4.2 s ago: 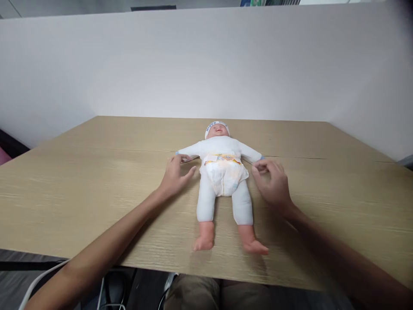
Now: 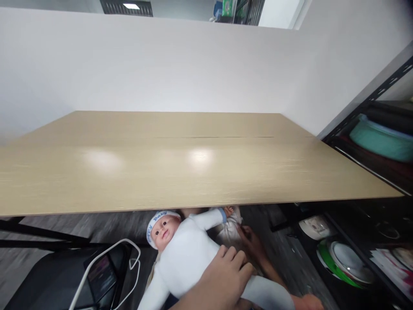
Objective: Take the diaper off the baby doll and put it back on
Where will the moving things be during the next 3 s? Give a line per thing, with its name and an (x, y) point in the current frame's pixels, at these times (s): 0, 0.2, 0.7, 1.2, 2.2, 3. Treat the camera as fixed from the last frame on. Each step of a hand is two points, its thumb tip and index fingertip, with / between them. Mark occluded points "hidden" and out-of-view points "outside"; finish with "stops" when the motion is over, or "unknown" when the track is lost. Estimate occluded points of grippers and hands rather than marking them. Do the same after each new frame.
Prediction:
baby doll in white outfit: (201, 263) (201, 263) (196, 273) outside (205, 166) (197, 130)
left hand: outside/(248, 275) (254, 309)/(249, 277) outside/(253, 298) unknown

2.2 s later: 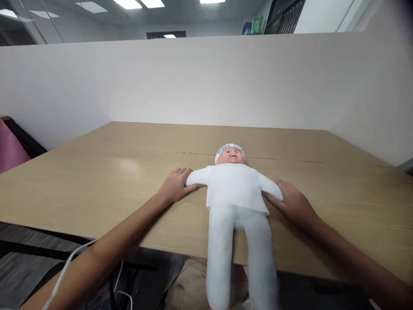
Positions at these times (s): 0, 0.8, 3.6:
baby doll in white outfit: (236, 200) (225, 147) (226, 148)
left hand: (201, 185)/(193, 178) (200, 149)/(194, 143) (210, 259)/(206, 259)
right hand: (266, 193)/(265, 187) (248, 151)/(249, 145) (226, 247)/(217, 220)

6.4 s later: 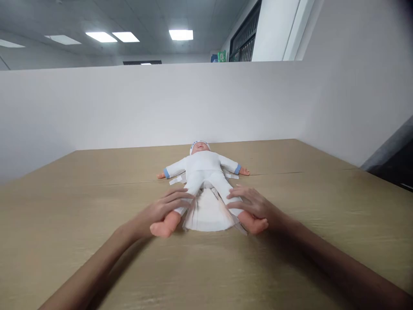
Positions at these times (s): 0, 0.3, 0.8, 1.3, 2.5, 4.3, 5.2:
baby doll in white outfit: (205, 169) (204, 169) (206, 183) stops
white disposable diaper: (209, 209) (209, 209) (209, 209) (208, 184) (212, 202) (203, 203) (204, 203)
left hand: (179, 224)/(194, 208) (169, 224)/(196, 212) (196, 227)/(199, 210) (193, 175)/(192, 180) (229, 185)/(225, 180) (180, 181)/(171, 192) (196, 202)/(192, 210)
right hand: (242, 208)/(228, 207) (241, 209)/(227, 210) (227, 224)/(220, 206) (222, 173)/(223, 180) (242, 197)/(250, 198) (190, 186)/(199, 182) (207, 184)/(203, 182)

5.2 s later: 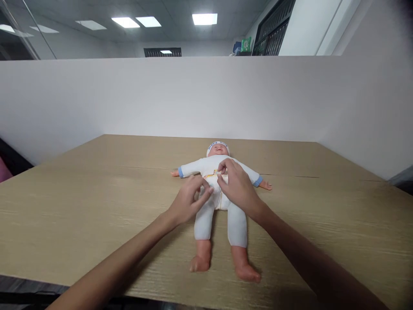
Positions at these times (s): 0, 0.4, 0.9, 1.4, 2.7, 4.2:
baby doll in white outfit: (218, 175) (218, 175) (218, 175) (218, 175) (218, 175) outside
white disposable diaper: (218, 191) (221, 190) (221, 190) (222, 190) (221, 192) outside
left hand: (212, 189)/(208, 195) (216, 207)/(211, 205) (217, 205)/(211, 207) (218, 204)/(209, 207) (206, 195)/(205, 192) outside
right hand: (222, 176)/(219, 174) (231, 208)/(232, 208) (228, 211)/(228, 211) (226, 211)/(230, 212) (235, 200)/(239, 201) outside

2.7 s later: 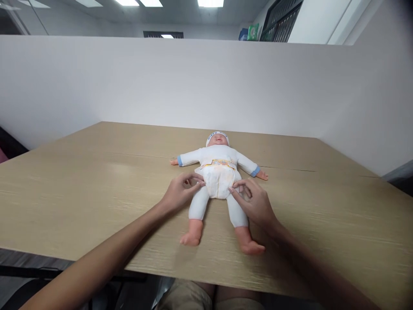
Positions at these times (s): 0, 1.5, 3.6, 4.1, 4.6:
baby doll in white outfit: (219, 165) outside outside outside outside
white disposable diaper: (219, 180) outside hidden hidden (251, 296)
left hand: (204, 182)/(202, 180) outside outside outside outside
right hand: (232, 188)/(235, 190) outside unknown

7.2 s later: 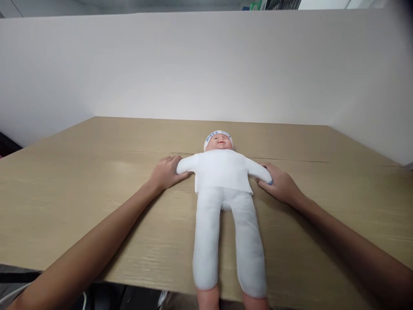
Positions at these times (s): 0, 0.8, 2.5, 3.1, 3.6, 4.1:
baby doll in white outfit: (223, 185) (217, 148) stops
white disposable diaper: hidden hidden outside outside (225, 302) (223, 289)
left hand: (193, 172)/(183, 165) (190, 150)/(182, 140) outside unknown
right hand: (259, 179)/(256, 169) (249, 154)/(252, 144) unknown

